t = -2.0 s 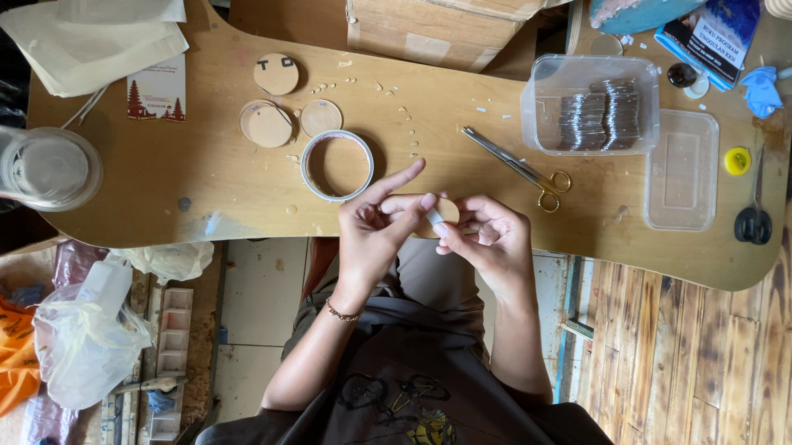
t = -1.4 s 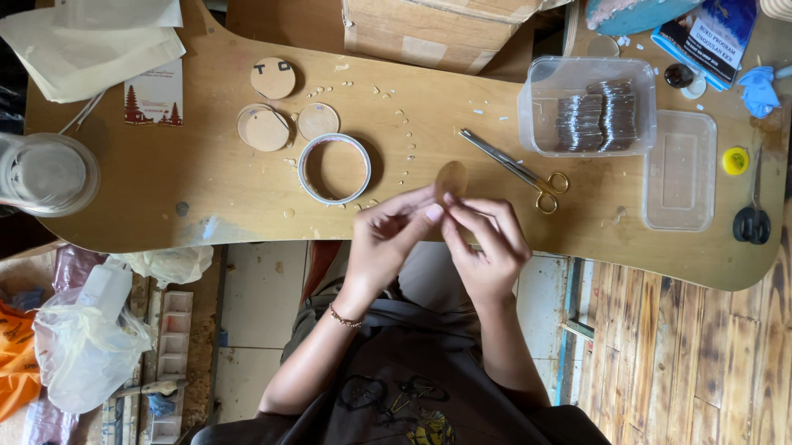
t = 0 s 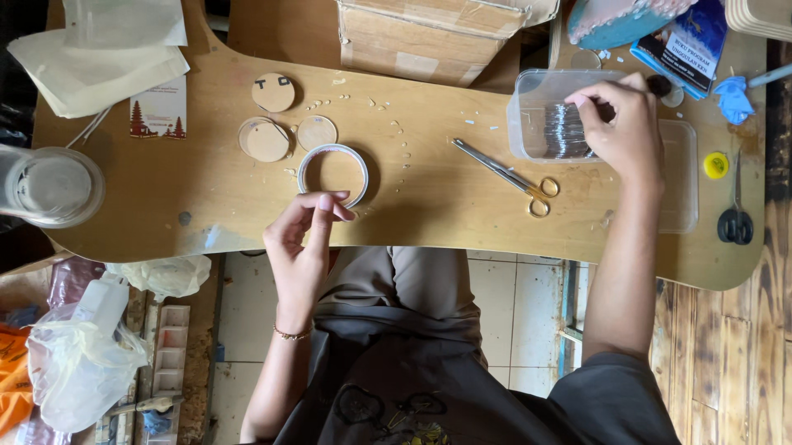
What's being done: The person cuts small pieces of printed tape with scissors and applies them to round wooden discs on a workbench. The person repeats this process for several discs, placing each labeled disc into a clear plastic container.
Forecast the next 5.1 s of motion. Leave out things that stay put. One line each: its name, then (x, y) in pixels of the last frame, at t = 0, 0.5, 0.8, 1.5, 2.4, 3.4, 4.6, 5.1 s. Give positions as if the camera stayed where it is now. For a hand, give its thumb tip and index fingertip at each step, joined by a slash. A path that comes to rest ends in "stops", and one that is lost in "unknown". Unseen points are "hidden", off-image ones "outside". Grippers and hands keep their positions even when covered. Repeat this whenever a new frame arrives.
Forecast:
round disc with black markings: (273, 91) (273, 91) (273, 91) (364, 148) (421, 194) (204, 161) (252, 139) (260, 139)
plain round wooden disc: hidden hidden hidden hidden hidden hidden (414, 145) (439, 183)
left hand: (328, 197)/(345, 217) (276, 187)/(296, 192) (272, 136)/(255, 104) (378, 176)/(272, 108) (408, 216)/(397, 210) (209, 152)/(209, 153) (256, 158)/(259, 160) (261, 172)/(271, 155)
right hand: (584, 101)/(568, 100) (596, 97)/(572, 91) (569, 114)/(549, 117) (482, 188)/(480, 176) (448, 200)/(443, 197) (318, 182)/(314, 153) (453, 148)/(380, 135) (413, 200)/(439, 164)

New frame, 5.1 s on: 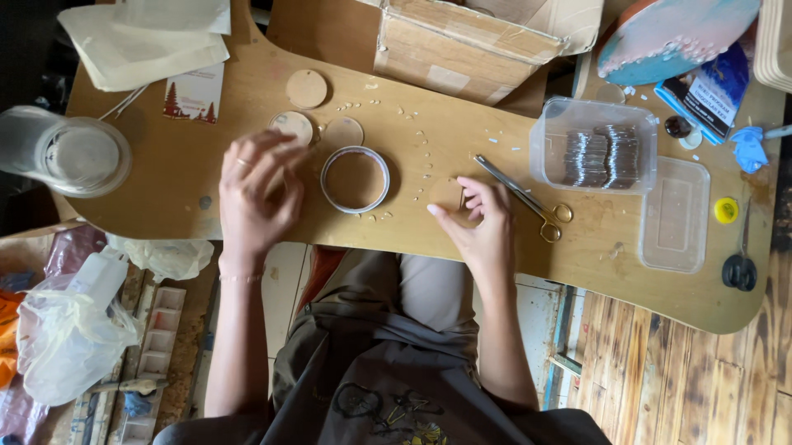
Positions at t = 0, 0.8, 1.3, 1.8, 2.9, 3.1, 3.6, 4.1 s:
roll of white tape: (355, 179) (454, 238) (447, 231) (441, 246) (434, 274) (435, 276) (423, 258) (416, 244)
left hand: (293, 167)/(305, 152) (423, 247)/(437, 238) (409, 218)/(423, 217) (404, 226)/(427, 227) (443, 265)/(440, 268) (443, 267)/(438, 270) (413, 222)/(438, 231) (430, 272)/(422, 227)
right hand: (434, 211)/(463, 179) (493, 249)/(470, 249) (478, 251)/(468, 248) (466, 267)/(469, 245) (453, 288)/(461, 278) (452, 288)/(462, 284) (439, 255)/(445, 263) (424, 238)/(424, 243)

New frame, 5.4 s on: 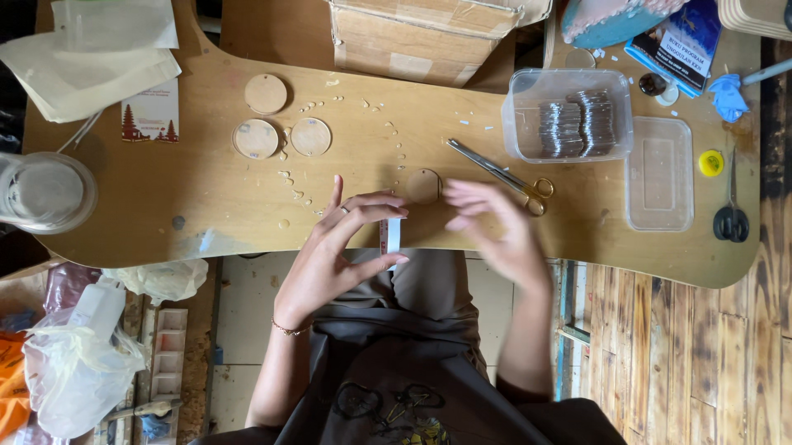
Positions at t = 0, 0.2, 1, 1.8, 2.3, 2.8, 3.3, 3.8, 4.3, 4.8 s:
roll of white tape: (390, 236) (392, 233) (388, 231) (387, 237) (389, 239) (388, 235) (367, 206) (355, 183) stops
gold-handled scissors: (505, 177) (508, 175) (493, 218) (476, 230) (475, 229) (485, 205) (511, 176) (506, 173) stops
left hand: (406, 262)/(406, 217) (409, 259)/(409, 211) (406, 255)/(401, 204) (407, 262)/(407, 213) (408, 273)/(410, 215) (406, 269)/(399, 195) (397, 229)/(370, 135) (406, 199)/(371, 102) (418, 225)/(435, 185) (422, 198)/(406, 169)
right hand: (453, 222)/(453, 182) (547, 206)/(542, 191) (539, 260)/(530, 228) (516, 251)/(503, 241) (512, 252)/(500, 243) (522, 247)/(511, 206) (532, 214)/(545, 188) (533, 204)/(530, 185) (453, 205)/(452, 196) (474, 210)/(469, 214)

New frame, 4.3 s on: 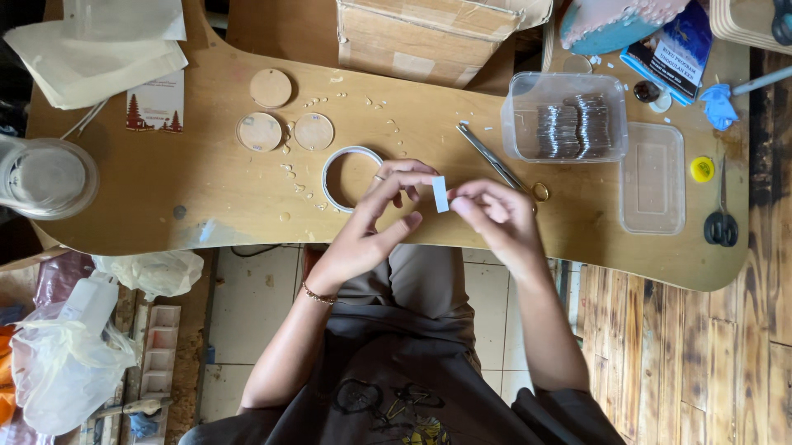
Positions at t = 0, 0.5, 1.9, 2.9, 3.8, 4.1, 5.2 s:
plain round wooden disc: (421, 182) (421, 182) (435, 204) (440, 205) (434, 208) (442, 213) hidden
left hand: (420, 218)/(437, 179) (423, 194)/(408, 165) (429, 208)/(442, 190) (435, 207)/(443, 196) (429, 203)/(430, 189) (433, 207)/(435, 193) (317, 198)/(337, 194)
right hand: (454, 201)/(452, 193) (473, 208)/(469, 212) (438, 219)/(439, 219) (436, 211)/(441, 222) (438, 225)/(443, 220) (452, 221)/(455, 213) (551, 106)/(550, 117)

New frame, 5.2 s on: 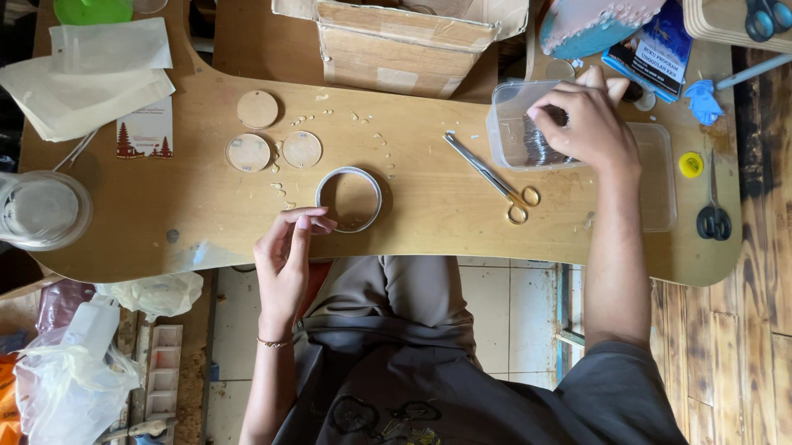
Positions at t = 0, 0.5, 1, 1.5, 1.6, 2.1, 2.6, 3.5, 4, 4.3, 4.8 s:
roll of white tape: (349, 199) (349, 199) (349, 199) (349, 199) (349, 199) (349, 199) (349, 199) (346, 198) (384, 195) stops
left hand: (304, 218)/(325, 213) (380, 227)/(392, 212) (490, 171)/(508, 133) (476, 169)/(515, 130) (471, 170)/(516, 135) (475, 187)/(517, 155) (476, 186)/(520, 151) (366, 240)/(356, 209) (386, 234)/(387, 227) stops
right hand: (534, 113)/(534, 124) (531, 118)/(524, 104) (494, 180)/(512, 122) (514, 170)/(515, 121) (587, 125)/(552, 99) (591, 96)/(561, 82) (605, 100)/(589, 93) (406, 208)/(399, 189) (405, 211)/(413, 191) (414, 215)/(423, 198) (411, 217)/(417, 204)

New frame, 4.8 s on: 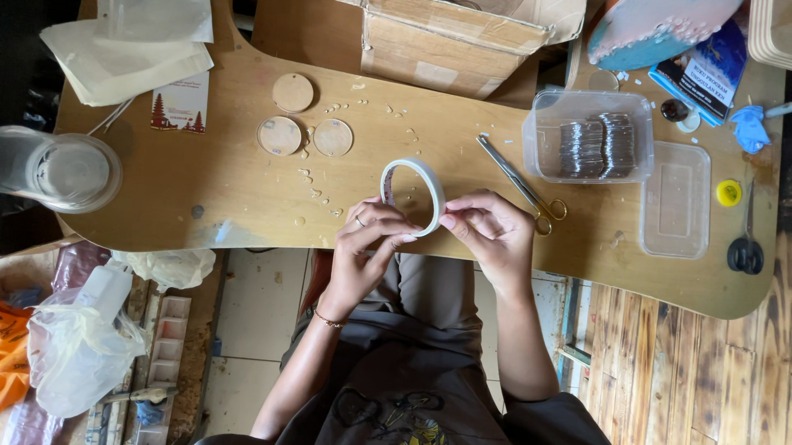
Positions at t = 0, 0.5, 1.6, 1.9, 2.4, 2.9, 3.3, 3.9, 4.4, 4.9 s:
roll of white tape: (411, 198) (414, 200) (413, 220) (411, 229) (409, 226) (411, 223) (410, 221) (410, 221) (410, 223) (410, 228)
gold-handled scissors: (522, 185) (522, 185) (522, 185) (522, 185) (522, 187) (522, 199) (511, 204) (531, 194) (514, 222) (486, 217)
left hand: (414, 235)/(417, 232) (417, 238)/(421, 233) (422, 250)/(426, 210) (426, 253)/(432, 209) (420, 244)/(425, 194) (423, 243)/(428, 192) (419, 241)/(425, 190) (420, 240)/(426, 189) (422, 240)/(426, 188) (423, 253)/(440, 200)
right hand: (442, 219)/(449, 207) (447, 211)/(453, 215) (416, 276)/(431, 178) (416, 266)/(423, 193) (546, 212)/(550, 198) (535, 231)/(537, 213) (527, 223)/(527, 212) (543, 232)/(513, 210) (516, 299)/(498, 248) (514, 269)/(512, 229)

